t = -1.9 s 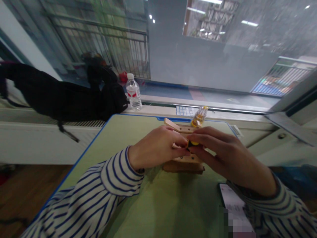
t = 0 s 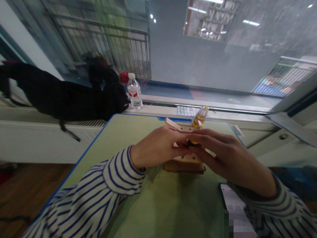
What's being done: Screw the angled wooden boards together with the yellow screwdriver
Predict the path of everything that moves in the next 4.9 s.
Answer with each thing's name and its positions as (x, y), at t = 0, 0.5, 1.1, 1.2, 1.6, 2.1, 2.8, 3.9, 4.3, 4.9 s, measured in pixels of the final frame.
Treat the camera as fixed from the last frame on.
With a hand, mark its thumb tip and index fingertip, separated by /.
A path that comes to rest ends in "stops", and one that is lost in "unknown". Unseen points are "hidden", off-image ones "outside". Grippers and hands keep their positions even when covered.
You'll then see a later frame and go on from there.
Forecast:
left hand: (195, 152)/(198, 148) (197, 153)/(203, 152) (198, 154)/(198, 150) (197, 153)/(198, 150) (198, 153)/(203, 150) (197, 153)/(203, 151) (197, 153)/(198, 150) (192, 155)/(196, 152) (190, 153)/(194, 153) (192, 153)/(194, 154)

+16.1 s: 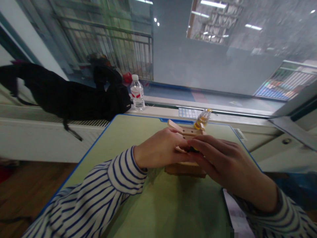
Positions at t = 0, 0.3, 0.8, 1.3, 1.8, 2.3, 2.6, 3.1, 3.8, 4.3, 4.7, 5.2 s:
left hand: (198, 160)/(194, 157) (196, 158)/(193, 156) (196, 158)/(192, 157) (196, 159)/(192, 158) (197, 158)/(191, 157) (195, 157)/(192, 156) (195, 159)/(194, 158) (198, 160)/(194, 157) (197, 159)/(194, 157) (197, 158)/(199, 159) (196, 157)/(193, 156) (193, 155)/(195, 154)
right hand: (194, 158)/(185, 143) (196, 159)/(186, 140) (196, 158)/(187, 143) (196, 158)/(187, 145) (195, 158)/(186, 141) (195, 158)/(187, 142) (193, 160)/(187, 146) (194, 158)/(187, 144) (195, 159)/(186, 145) (194, 158)/(187, 146) (197, 157)/(187, 138) (200, 154)/(188, 142)

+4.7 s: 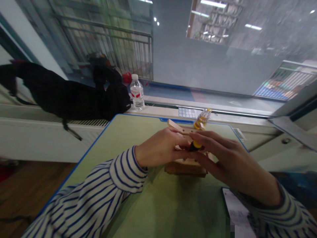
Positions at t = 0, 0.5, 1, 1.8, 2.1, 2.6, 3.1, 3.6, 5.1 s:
yellow and black screwdriver: (195, 145) (194, 148) (195, 148) (199, 150) (200, 151) (198, 148) (197, 148) (199, 144) (197, 146)
right hand: (198, 157)/(188, 138) (201, 154)/(189, 142) (203, 152)/(191, 143) (211, 153)/(195, 142) (212, 155)/(194, 144) (209, 152)/(193, 141) (206, 152)/(194, 142) (207, 151)/(193, 136) (206, 153)/(192, 141)

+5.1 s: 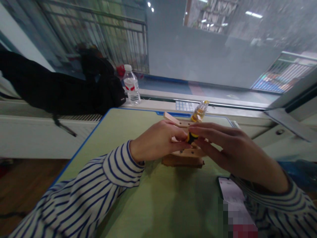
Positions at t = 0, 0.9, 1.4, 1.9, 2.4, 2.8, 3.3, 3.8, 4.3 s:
yellow and black screwdriver: (192, 137) (191, 141) (190, 141) (192, 141) (193, 141) (191, 140) (191, 140) (188, 138) (182, 137)
right hand: (202, 143)/(188, 132) (199, 145)/(188, 138) (200, 147)/(186, 135) (198, 146)/(187, 137) (198, 146)/(187, 136) (202, 145)/(187, 136) (201, 143)/(188, 136) (195, 140)/(184, 136) (187, 141)/(176, 138)

